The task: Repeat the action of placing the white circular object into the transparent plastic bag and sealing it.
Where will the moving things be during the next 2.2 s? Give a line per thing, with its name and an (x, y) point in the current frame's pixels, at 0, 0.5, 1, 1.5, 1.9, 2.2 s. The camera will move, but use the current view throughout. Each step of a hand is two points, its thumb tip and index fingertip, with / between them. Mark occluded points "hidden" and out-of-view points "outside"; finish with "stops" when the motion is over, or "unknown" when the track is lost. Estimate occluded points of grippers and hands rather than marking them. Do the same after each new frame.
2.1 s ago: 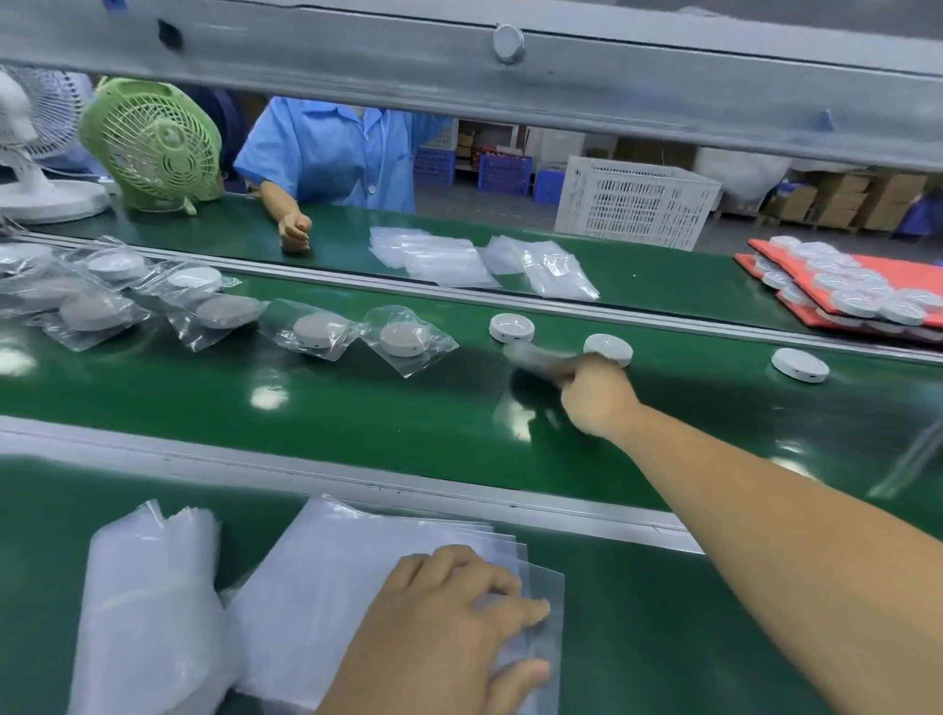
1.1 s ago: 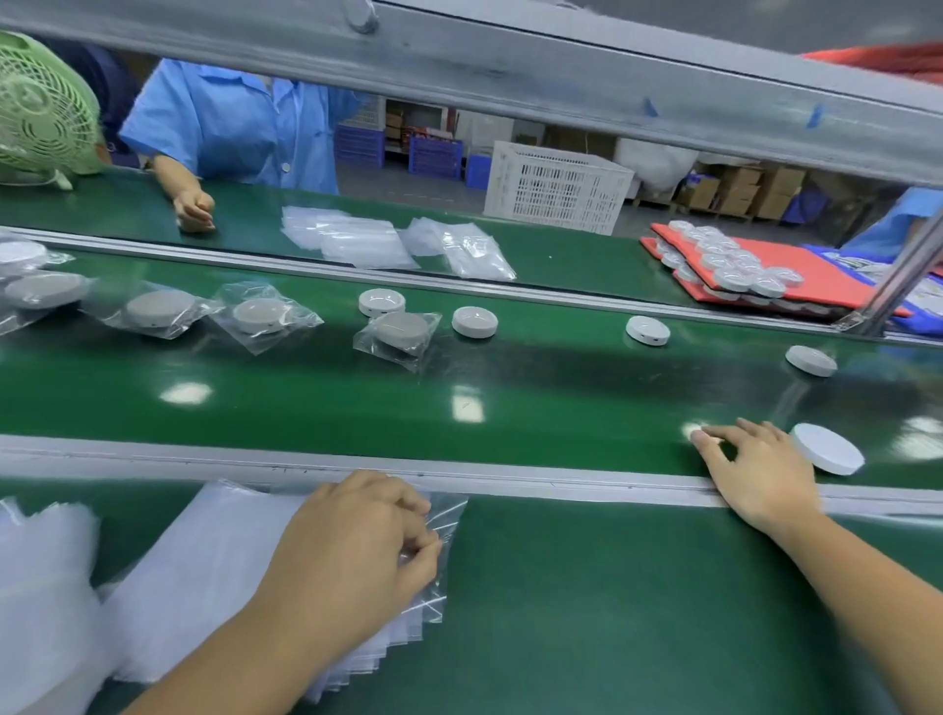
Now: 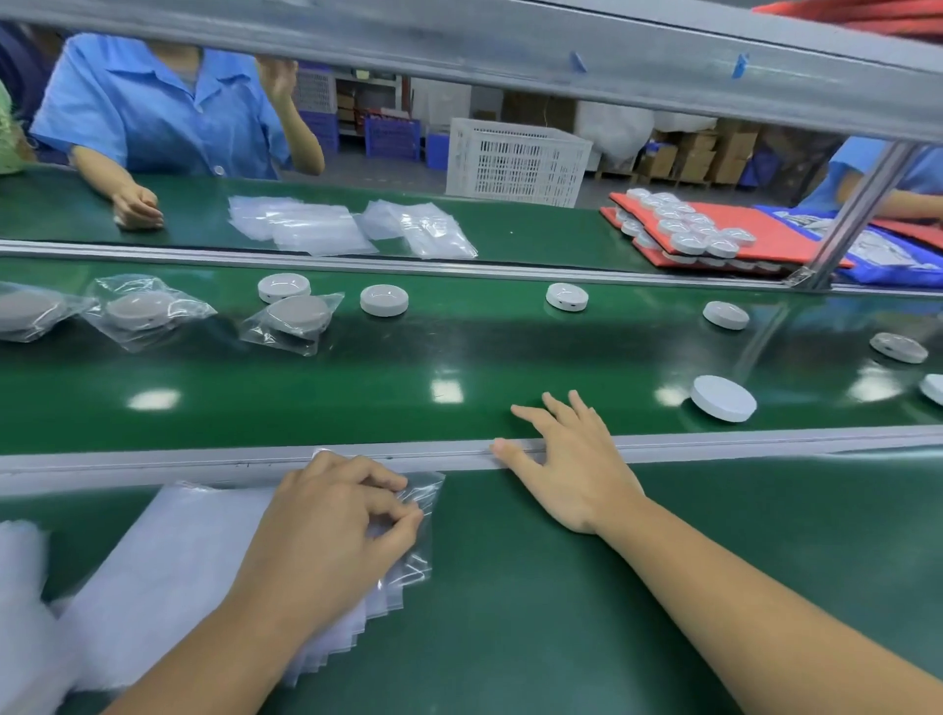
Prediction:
white round disc: (723, 398) (723, 398) (530, 425) (295, 454) (361, 400) (412, 300)
clear plastic bag: (401, 519) (403, 517) (401, 513) (433, 504) (426, 448) (426, 319)
left hand: (415, 513)/(412, 527) (419, 511)/(421, 529) (414, 481)/(418, 495) (467, 520)/(457, 452) (392, 431)/(385, 388) (414, 499)/(411, 453)
right hand: (496, 442)/(513, 404) (539, 417)/(550, 383) (573, 450)/(559, 414) (454, 506)/(462, 468) (432, 397)/(437, 388) (452, 312)/(429, 307)

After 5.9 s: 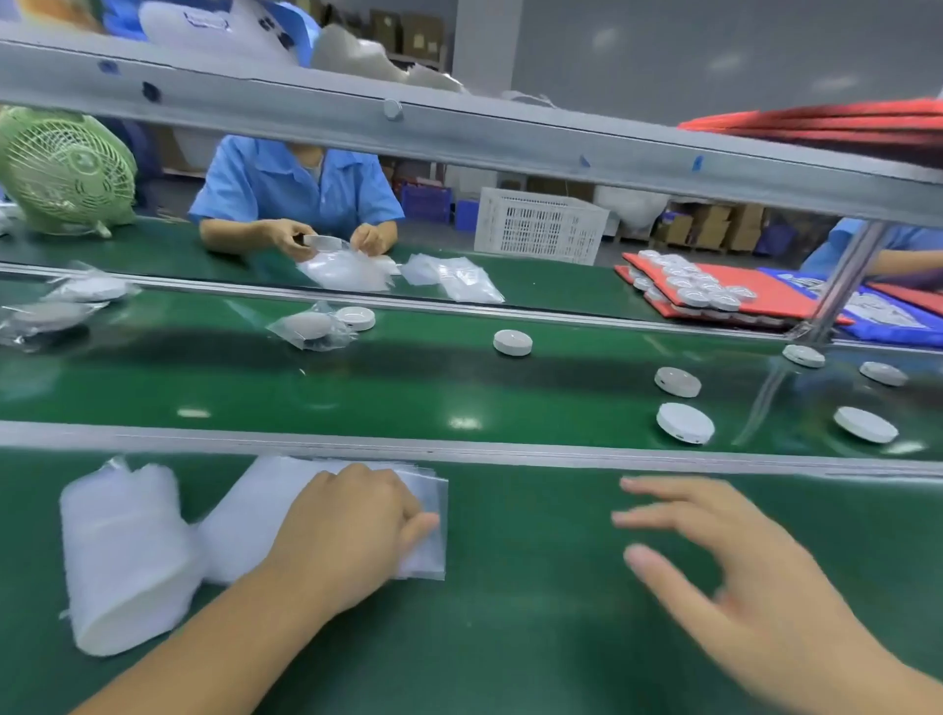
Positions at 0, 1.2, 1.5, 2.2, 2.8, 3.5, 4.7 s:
white round disc: (685, 423) (427, 380) (481, 344) (311, 315) stops
white round disc: (678, 382) (678, 382) (678, 382) (541, 379) (434, 439) (499, 344) (362, 327)
white round disc: (865, 425) (865, 425) (865, 425) (865, 425) (865, 425) (865, 425) (444, 496)
clear plastic bag: hidden (433, 424) (472, 321) (309, 318) stops
clear plastic bag: hidden hidden hidden (414, 460) (434, 453) (495, 347) (357, 332)
clear plastic bag: hidden hidden hidden hidden hidden (426, 452) (443, 441)

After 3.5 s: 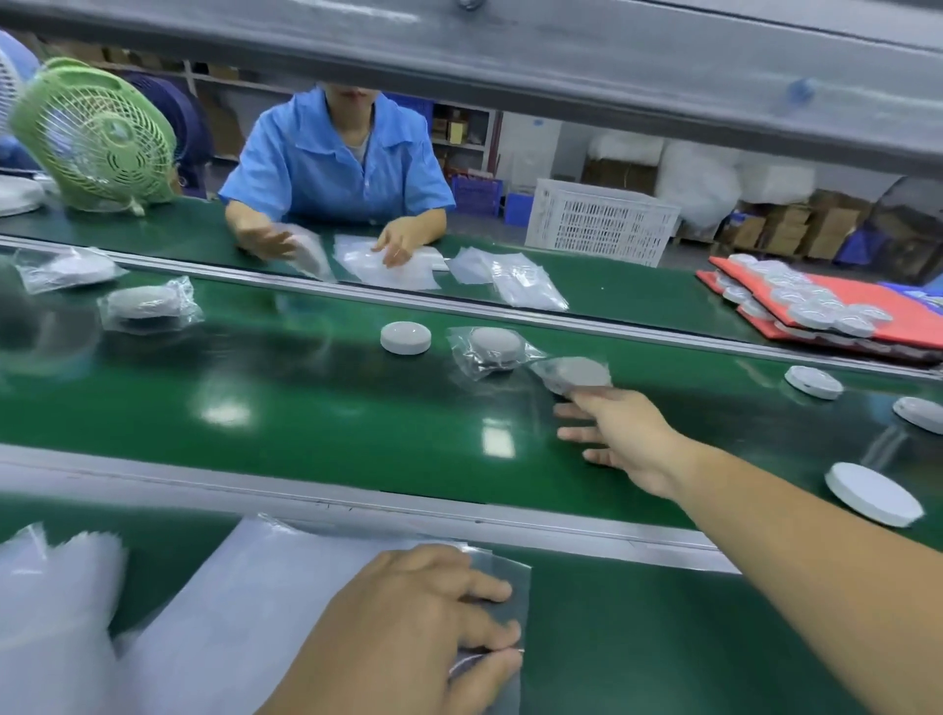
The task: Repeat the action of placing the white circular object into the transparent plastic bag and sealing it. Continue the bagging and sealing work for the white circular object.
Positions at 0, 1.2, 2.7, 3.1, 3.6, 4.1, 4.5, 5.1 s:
white round disc: (578, 374) (386, 374) stops
white round disc: (874, 494) (518, 634) (487, 355) stops
white round disc: hidden hidden (896, 504) (851, 491) (788, 472) (542, 604) (598, 553) (549, 642)
clear plastic bag: (570, 376) (377, 383) stops
clear plastic bag: (486, 604) (532, 642) (490, 360) stops
clear plastic bag: hidden hidden hidden hidden (479, 663) (448, 637) (459, 617) (529, 675)
left hand: (536, 700)/(535, 690) (568, 620)/(545, 543) unknown
right hand: (567, 387)/(559, 389) (544, 634)/(540, 594) unknown

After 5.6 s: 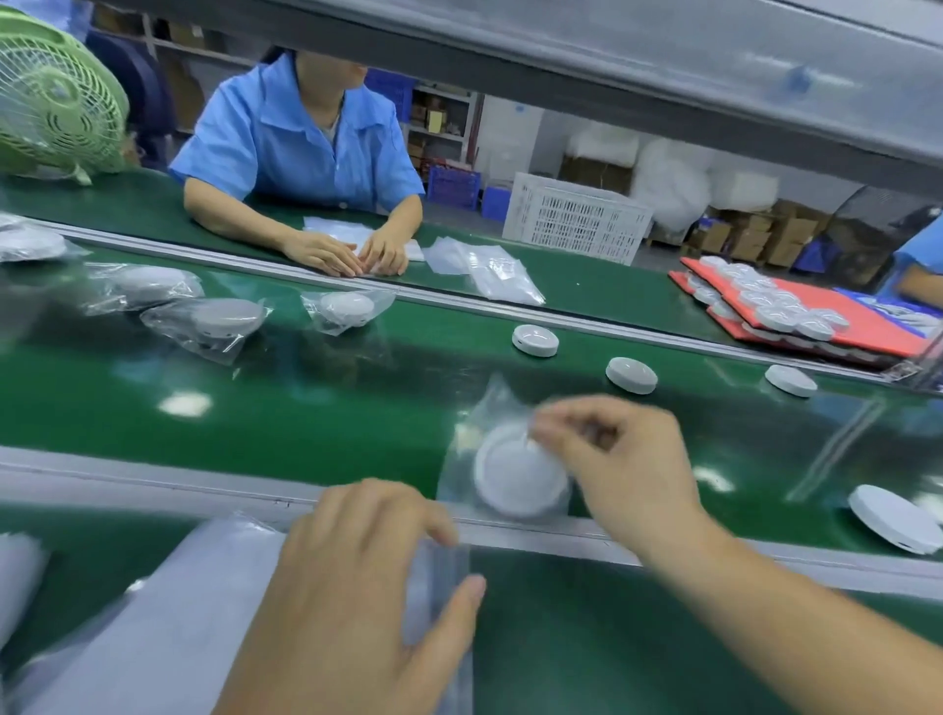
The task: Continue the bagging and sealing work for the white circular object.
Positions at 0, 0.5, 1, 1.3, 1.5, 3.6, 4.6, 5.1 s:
white round disc: (519, 469) (448, 325) stops
white round disc: (631, 374) (631, 374) (631, 374) (533, 338) (534, 338) (386, 328) stops
white round disc: (894, 519) (894, 519) hidden hidden hidden (682, 500) outside (552, 351)
white round disc: hidden hidden hidden hidden hidden (940, 565) (940, 565) (802, 517)
clear plastic bag: (505, 460) (443, 331) stops
clear plastic bag: hidden (401, 544) (413, 533) (396, 512) (416, 500) (385, 332) stops
clear plastic bag: hidden hidden hidden hidden hidden (476, 630) hidden (537, 351)
left hand: (491, 607)/(471, 558) (498, 674)/(512, 698) outside/(534, 653) (467, 616)/(468, 644) (482, 583)/(485, 607) outside (519, 558)/(503, 500) outside/(484, 690)
right hand: (530, 430)/(530, 424) (562, 365)/(557, 376) (548, 372)/(546, 364) (538, 356)/(525, 356) (551, 354)/(541, 344) (639, 512)/(637, 452) (497, 664)/(501, 620) (506, 346)/(502, 364)

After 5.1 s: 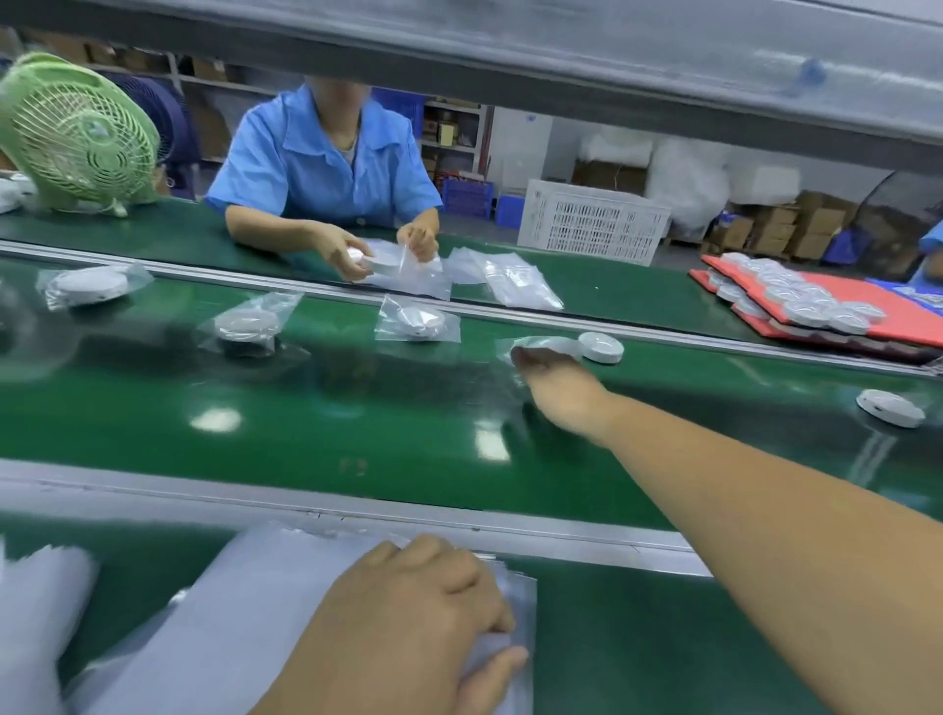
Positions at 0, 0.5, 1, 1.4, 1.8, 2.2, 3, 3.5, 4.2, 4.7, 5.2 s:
white round disc: (548, 351) (234, 340) stops
white round disc: (799, 501) (764, 492) (624, 596) hidden (527, 369) (349, 363) stops
white round disc: hidden outside outside outside outside outside (658, 645) outside (516, 364) (522, 415) (522, 415)
clear plastic bag: (539, 352) (218, 360) stops
clear plastic bag: hidden (490, 650) outside hidden (529, 362) (346, 370) stops
clear plastic bag: hidden hidden hidden hidden hidden (449, 626) (505, 684) hidden (511, 370) (505, 399) (505, 399)
left hand: (530, 687)/(503, 666) (501, 654)/(490, 665) (485, 570)/(499, 569) (581, 616)/(547, 524) (492, 546)/(463, 490) (511, 683)/(499, 661) (514, 638)/(499, 646) outside/(603, 595) (441, 509)/(371, 592) (507, 642)/(488, 643) (516, 630)/(493, 634)
right hand: (517, 350)/(515, 367) (766, 518)/(762, 478) (648, 547)/(612, 523) (579, 665)/(555, 586) (556, 337)/(542, 325) (510, 454)/(506, 455) (649, 619)/(626, 579) (650, 697)/(625, 607) (532, 378)/(516, 367) (606, 519)/(595, 498) (582, 527)/(578, 529)

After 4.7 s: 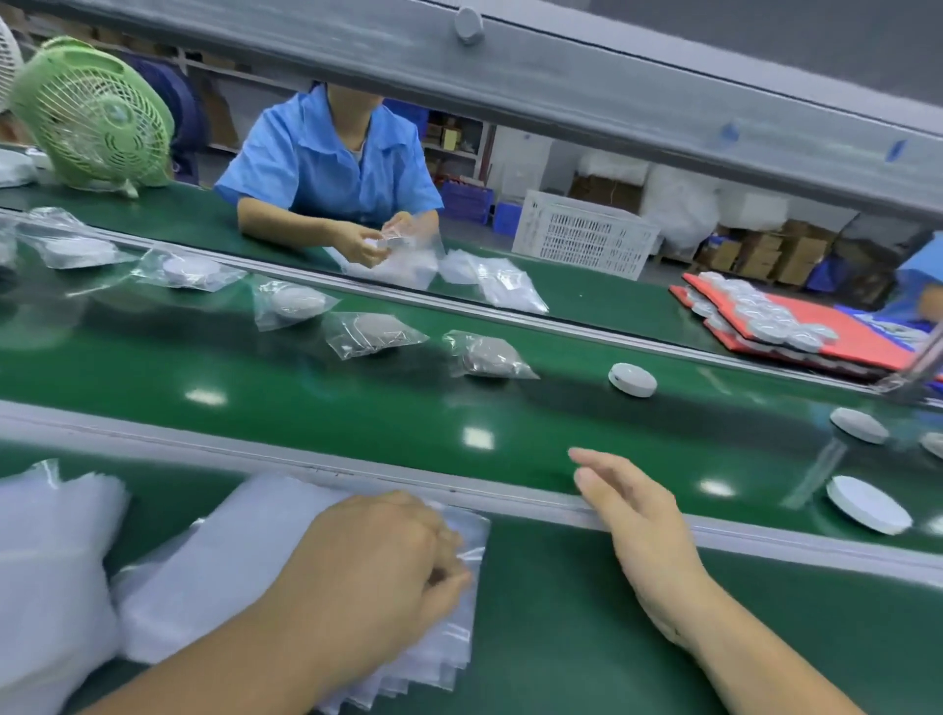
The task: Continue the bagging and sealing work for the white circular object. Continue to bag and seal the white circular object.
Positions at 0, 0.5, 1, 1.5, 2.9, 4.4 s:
white round disc: (868, 504) (868, 504) (868, 504) (796, 495) (560, 469) (551, 362)
clear plastic bag: (445, 560) (467, 602) (500, 601) (485, 610) (554, 464) (556, 370)
left hand: (475, 575)/(459, 581) (483, 568)/(464, 575) (488, 584)/(482, 583) (484, 585)/(484, 580) (513, 493)/(501, 447) (496, 589)/(502, 573)
right hand: (566, 486)/(558, 468) (545, 493)/(541, 493) (549, 494)/(546, 473) (780, 511)/(791, 485) (537, 487)/(535, 482) (515, 549)/(520, 489)

